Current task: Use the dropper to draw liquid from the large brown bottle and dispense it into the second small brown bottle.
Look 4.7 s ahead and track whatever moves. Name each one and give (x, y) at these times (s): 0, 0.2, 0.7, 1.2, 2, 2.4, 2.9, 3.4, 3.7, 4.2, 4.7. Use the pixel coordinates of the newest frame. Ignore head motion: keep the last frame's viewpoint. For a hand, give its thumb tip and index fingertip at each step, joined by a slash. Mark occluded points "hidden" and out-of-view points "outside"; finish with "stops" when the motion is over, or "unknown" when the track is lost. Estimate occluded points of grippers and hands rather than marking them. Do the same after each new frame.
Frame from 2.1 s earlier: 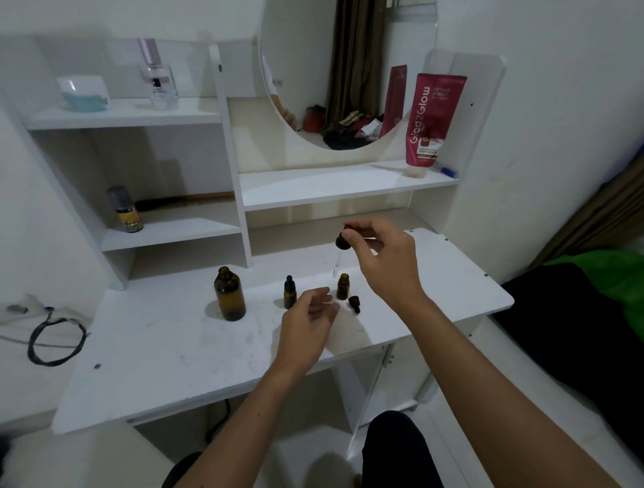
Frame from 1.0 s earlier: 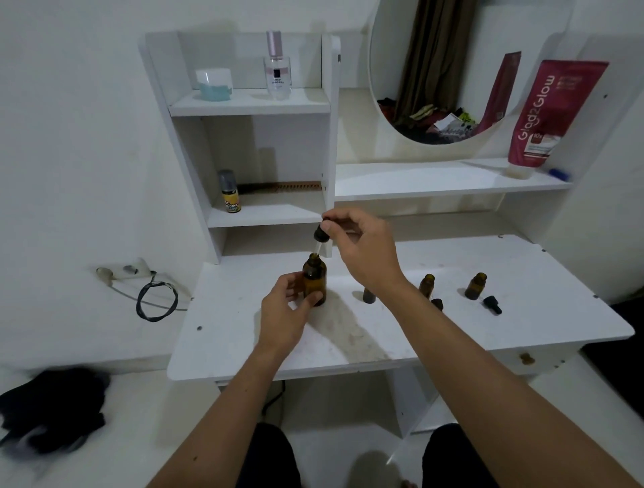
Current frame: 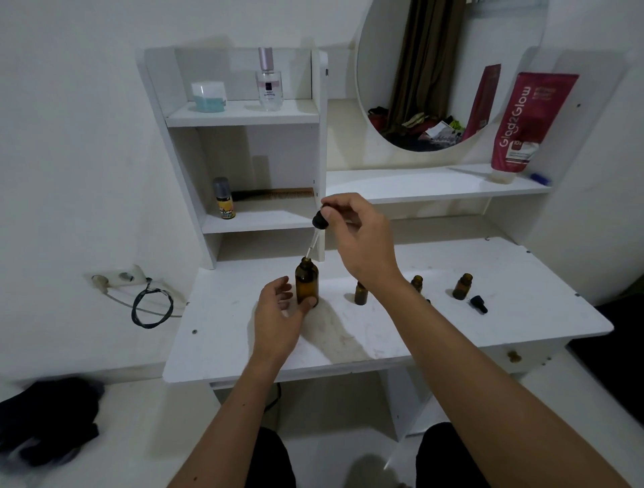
large glass dropper with black cap: (320, 221) (346, 223) (444, 249) (449, 247) (426, 263) (426, 265) (432, 256) (417, 244) (368, 235) (326, 218) (306, 257)
left hand: (311, 297)/(285, 279) (313, 298)/(281, 286) (409, 313)/(397, 295) (420, 290)/(410, 276) (417, 289)/(415, 281) (415, 290)/(415, 281) (417, 290)/(407, 277) (388, 316)/(384, 303) (331, 310)/(319, 299) (318, 296)/(295, 275) (314, 294)/(297, 278)
right hand: (331, 211)/(326, 203) (358, 214)/(355, 204) (459, 240)/(455, 230) (464, 240)/(459, 231) (435, 256)/(430, 252) (436, 258)/(431, 259) (442, 249)/(439, 244) (429, 235)/(428, 226) (380, 226)/(378, 218) (338, 211)/(336, 203) (311, 249)/(308, 243)

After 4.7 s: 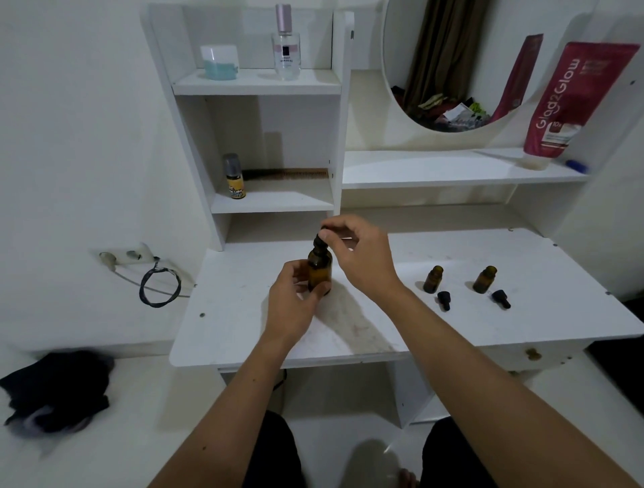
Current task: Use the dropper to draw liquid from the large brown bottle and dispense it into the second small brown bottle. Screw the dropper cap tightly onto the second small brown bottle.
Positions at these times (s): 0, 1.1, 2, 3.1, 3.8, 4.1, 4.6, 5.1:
small black dropper cap: (444, 300) hidden (478, 307) (436, 266) stops
left hand: (328, 282)/(310, 263) (351, 293)/(308, 272) (442, 286)/(424, 262) (433, 283)/(432, 273) stops
right hand: (327, 233)/(324, 227) (444, 290)/(446, 283) (486, 309)/(491, 301) (452, 267)/(441, 254) (444, 271)/(445, 256) (442, 272)/(447, 265) (441, 270)/(445, 257) (443, 272)/(438, 256)

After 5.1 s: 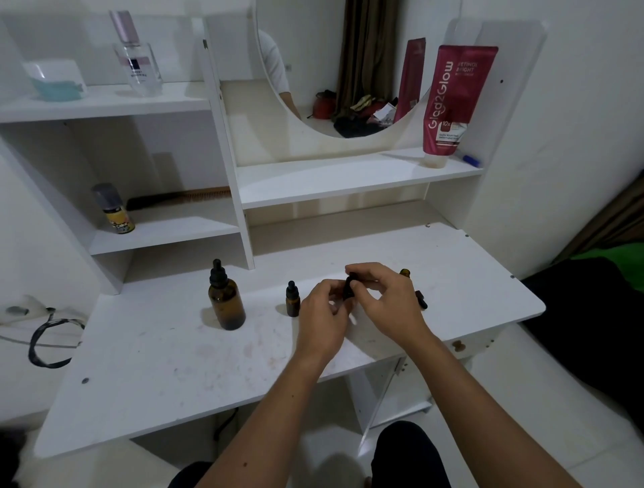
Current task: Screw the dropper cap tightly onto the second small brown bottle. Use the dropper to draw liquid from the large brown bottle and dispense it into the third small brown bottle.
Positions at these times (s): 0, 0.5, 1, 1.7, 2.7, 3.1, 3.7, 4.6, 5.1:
large glass dropper with black cap: (217, 273) (217, 273) (217, 273) (217, 273) (217, 273) (217, 273) (217, 276) (209, 234) (328, 247)
left hand: (349, 298)/(349, 284) (349, 297)/(349, 284) (350, 297)/(349, 285) (348, 297)/(348, 286) (333, 327)/(323, 304) (234, 328)/(223, 328) (237, 314)/(216, 298) (240, 310)/(214, 293) (314, 330)/(273, 309)
right hand: (357, 283)/(350, 268) (357, 288)/(352, 269) (358, 286)/(351, 272) (354, 286)/(352, 271) (351, 283)/(356, 265) (291, 277)/(292, 264) (220, 267)/(218, 255) (215, 222)/(214, 212) (338, 241)/(337, 219)

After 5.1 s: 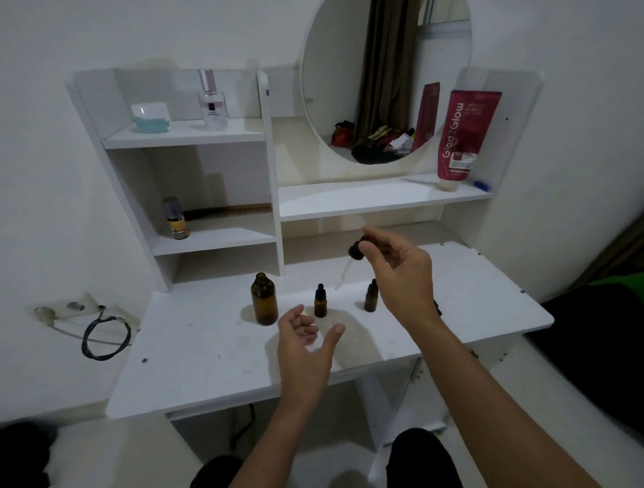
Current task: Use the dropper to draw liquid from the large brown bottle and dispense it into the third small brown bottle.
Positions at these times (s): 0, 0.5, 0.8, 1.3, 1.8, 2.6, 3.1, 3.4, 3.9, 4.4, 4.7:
large glass dropper with black cap: (356, 252) (452, 252) (451, 250) (433, 263) (431, 263) (397, 238) (293, 236) (275, 236) (261, 267) (261, 257) (269, 238)
left hand: (342, 324)/(306, 306) (432, 318)/(408, 291) (427, 300)/(408, 279) (421, 293)/(416, 285) (420, 294)/(416, 285) (374, 325)/(368, 308) (279, 316)/(262, 320) (271, 309)/(249, 294) (269, 309)/(252, 294) (269, 309)/(252, 295) (273, 314)/(244, 304)
right hand: (365, 247)/(365, 229) (463, 247)/(462, 237) (459, 247)/(459, 238) (441, 258)/(439, 257) (439, 259)/(435, 255) (405, 233)/(404, 224) (302, 230)/(300, 219) (283, 231)/(281, 221) (267, 260)/(264, 259) (264, 249)/(261, 243) (276, 231)/(274, 221)

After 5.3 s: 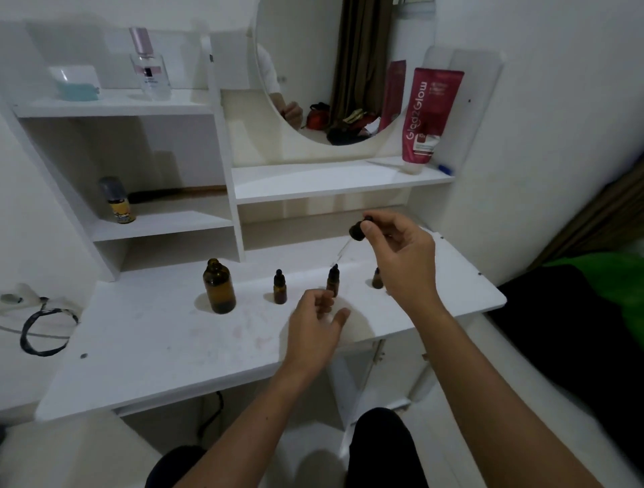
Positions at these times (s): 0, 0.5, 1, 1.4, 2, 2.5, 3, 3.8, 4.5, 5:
large glass dropper with black cap: (357, 231) (411, 237) (396, 244) (389, 250) (384, 251) (392, 235) (314, 240) (217, 229) (209, 254) (217, 222)
left hand: (347, 309)/(332, 293) (389, 291)/(371, 267) (384, 277)/(379, 268) (382, 276)/(379, 268) (382, 277)/(375, 269) (370, 299)/(361, 284) (281, 308)/(276, 297) (222, 296)/(202, 281) (224, 296)/(204, 281) (228, 299)/(193, 287)
right hand: (369, 226)/(367, 215) (421, 232)/(419, 225) (405, 240)/(402, 234) (398, 245)/(393, 241) (390, 246)/(389, 241) (399, 230)/(400, 221) (323, 234)/(325, 224) (224, 223)/(225, 213) (213, 246)/(211, 242) (225, 214)/(225, 203)

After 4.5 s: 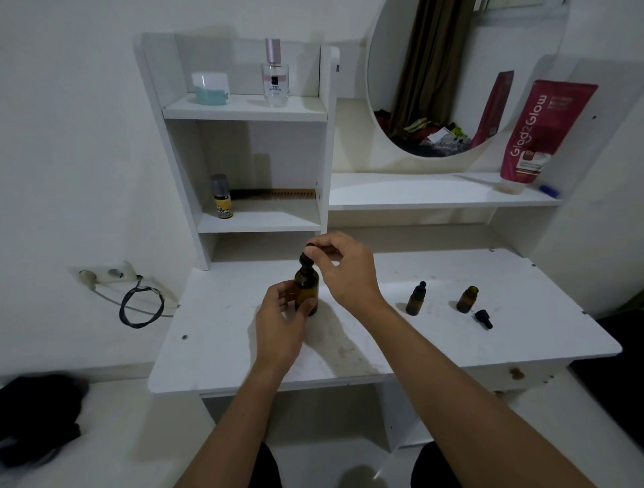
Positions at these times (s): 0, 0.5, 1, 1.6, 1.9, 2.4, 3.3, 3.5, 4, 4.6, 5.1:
large glass dropper with black cap: (307, 258) (328, 228) (455, 257) (515, 257) (496, 267) (486, 274) (504, 258) (495, 257) (393, 243) (321, 224) (307, 259)
left hand: (312, 299)/(294, 282) (317, 303)/(284, 286) (412, 324)/(390, 307) (479, 316)/(456, 290) (472, 303)/(458, 286) (467, 301)/(466, 293) (467, 312)/(456, 292) (464, 325)/(455, 306) (364, 316)/(358, 302) (313, 299)/(289, 280) (311, 298)/(294, 281)
right hand: (312, 250)/(310, 246) (337, 221)/(337, 210) (469, 251)/(468, 241) (528, 252)/(527, 245) (505, 261)/(504, 256) (496, 269)/(491, 265) (515, 252)/(512, 244) (507, 252)/(504, 243) (404, 236)/(401, 226) (332, 216)/(329, 206) (312, 251)/(310, 243)

